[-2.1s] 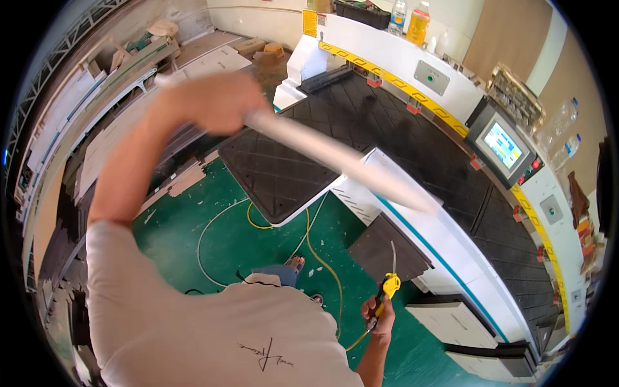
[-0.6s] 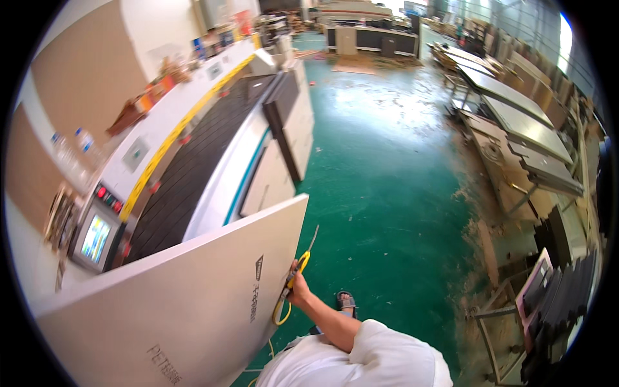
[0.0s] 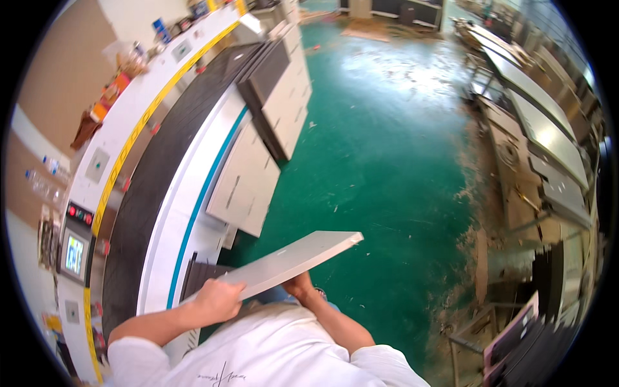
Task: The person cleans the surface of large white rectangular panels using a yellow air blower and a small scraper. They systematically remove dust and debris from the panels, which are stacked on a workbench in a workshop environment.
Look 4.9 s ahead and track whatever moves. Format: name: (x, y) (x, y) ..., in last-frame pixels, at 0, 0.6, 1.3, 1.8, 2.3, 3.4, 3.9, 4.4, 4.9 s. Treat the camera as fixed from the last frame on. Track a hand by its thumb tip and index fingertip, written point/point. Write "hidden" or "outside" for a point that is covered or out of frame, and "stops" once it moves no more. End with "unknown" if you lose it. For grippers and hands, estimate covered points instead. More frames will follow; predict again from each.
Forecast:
white rectangular panel: (276, 269) (270, 147) (278, 61) (281, 68) (277, 73) hidden hidden hidden hidden
yellow air blower gun with hose: hidden hidden hidden hidden hidden (271, 206) (242, 360) outside outside
left hand: (239, 301)/(239, 291) (270, 176)/(268, 174) (298, 93)/(296, 93) (296, 94)/(294, 95) (292, 92)/(290, 92) (324, 246)/(320, 251) (410, 323)/(410, 320) outside outside
right hand: (295, 253)/(278, 254) (306, 156)/(295, 164) unknown

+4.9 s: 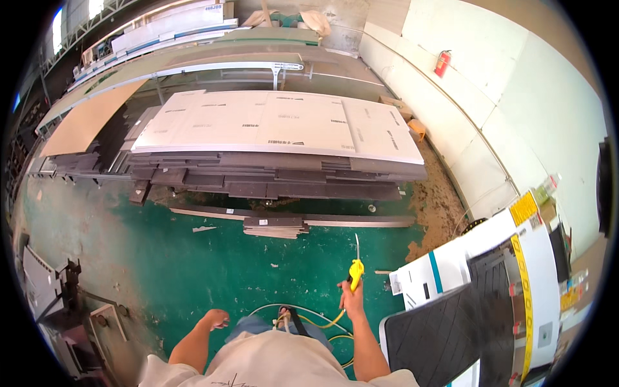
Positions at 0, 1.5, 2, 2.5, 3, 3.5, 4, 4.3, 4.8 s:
white rectangular panel: (298, 124) (310, 125) (324, 157) (350, 204) (384, 315) (403, 357) (418, 370) (412, 368) (418, 372)
yellow air blower gun with hose: (356, 272) (370, 181) (385, 237) (364, 299) outside outside outside outside outside
left hand: (226, 314)/(229, 314) (261, 161)/(260, 168) (271, 167)/(270, 176) (299, 155)/(300, 165) (385, 230)/(372, 237) (434, 289)/(431, 281) outside outside outside
right hand: (345, 284)/(348, 283) (359, 183)/(364, 185) (377, 237)/(372, 242) (355, 293)/(346, 298) outside outside outside outside outside

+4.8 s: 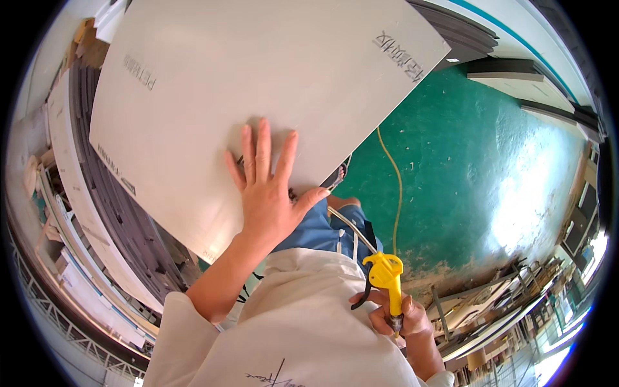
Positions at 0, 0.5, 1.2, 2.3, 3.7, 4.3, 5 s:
white rectangular panel: (247, 102) (268, 50) (259, 22) (253, 49) (196, 96) (209, 74) (206, 71)
yellow air blower gun with hose: (386, 276) (437, 243) (495, 192) (506, 179) (122, 93) outside (484, 160)
left hand: (326, 190)/(288, 133) (352, 160)/(305, 90) (424, 55)/(422, 25) (441, 61)/(442, 30) (124, 136)/(110, 149) outside (398, 127)/(407, 84)
right hand: (415, 296)/(365, 286) (476, 257)/(408, 264) (520, 211)/(494, 216) (521, 207)/(488, 192) (127, 128)/(134, 106) outside (491, 182)/(477, 165)

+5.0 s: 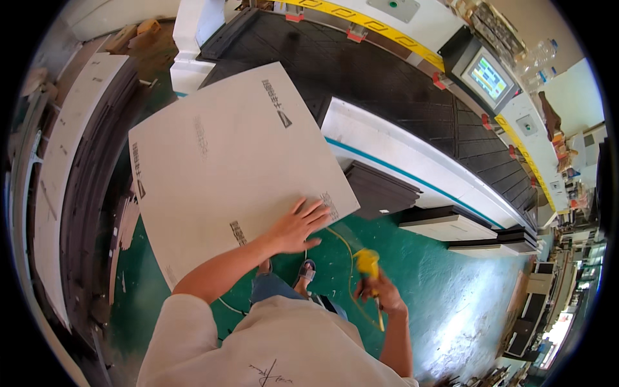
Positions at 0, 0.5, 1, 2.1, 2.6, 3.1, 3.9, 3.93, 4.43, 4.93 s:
white rectangular panel: (232, 169) (236, 172) (246, 204) (221, 227) (231, 193) (224, 161) (221, 157) (222, 154) (240, 168) (244, 165)
yellow air blower gun with hose: (368, 264) (362, 268) (361, 285) hidden (360, 257) (351, 161) (176, 218) (168, 222) (162, 262) (166, 264)
small metal scraper: hidden hidden hidden hidden hidden hidden hidden hidden (445, 0) (393, 17)
left hand: (316, 240)/(327, 218) (216, 263)/(216, 234) (241, 295)/(247, 266) (241, 304)/(240, 280) (247, 287)/(245, 268) (237, 254)/(237, 231) (202, 230)/(203, 225) (191, 230)/(192, 229) (170, 261)/(165, 252) (178, 263)/(177, 268)
right hand: (370, 276)/(363, 268) (371, 275)/(364, 283) (373, 297)/(366, 298) (264, 238)/(262, 241) (364, 271)/(361, 267) (345, 179)/(343, 181) (262, 181)/(259, 171) (283, 164)/(281, 155) (438, 14)/(442, 6) (448, 5)/(449, 1)

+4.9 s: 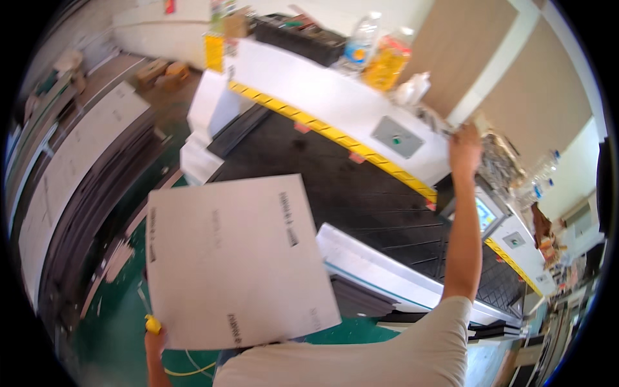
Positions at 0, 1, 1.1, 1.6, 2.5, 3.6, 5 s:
white rectangular panel: (237, 261) (246, 270) (247, 273) (249, 270) (246, 268) (254, 270) (235, 265)
yellow air blower gun with hose: (153, 325) (146, 259) (143, 261) (150, 269) (156, 270) (150, 273) (158, 267)
small metal scraper: (397, 151) (309, 180) (311, 174) (309, 171) hidden (307, 166) hidden
left hand: (164, 328)/(162, 331) (151, 255)/(139, 252) (150, 258)/(140, 258) (154, 266)/(146, 253) (157, 264)/(154, 255) (154, 268)/(150, 261) (164, 263)/(155, 257)
right hand: (454, 140)/(456, 136) (309, 184)/(312, 183) (312, 178)/(316, 177) (309, 172)/(312, 170) (292, 177)/(293, 177) (310, 171)/(311, 170) (292, 176)/(295, 175)

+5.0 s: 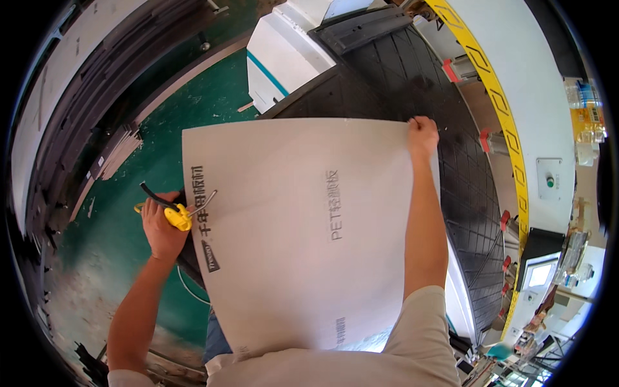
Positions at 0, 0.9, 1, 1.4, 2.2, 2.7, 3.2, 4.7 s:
white rectangular panel: (314, 232) (298, 214) (300, 209) (312, 218) (297, 202) (290, 216) (288, 209) (285, 214)
yellow air blower gun with hose: (178, 217) (171, 198) (171, 200) (158, 215) (169, 200) (177, 200) (177, 195) (115, 236)
small metal scraper: hidden (414, 132) (418, 130) (405, 129) (406, 130) (406, 131) (257, 123) hidden
left hand: (189, 208)/(174, 198) (192, 218)/(180, 186) (188, 220)/(182, 186) (173, 228)/(169, 205) (189, 213)/(187, 189) (193, 211)/(185, 202) (195, 209)/(187, 179) (123, 243)/(119, 243)
right hand: (414, 120)/(416, 120) (408, 140)/(413, 139) (414, 139)/(418, 139) (405, 131)/(408, 131) (348, 127)/(349, 124) (405, 134)/(410, 134) (269, 127)/(266, 125) (217, 139)/(215, 137)

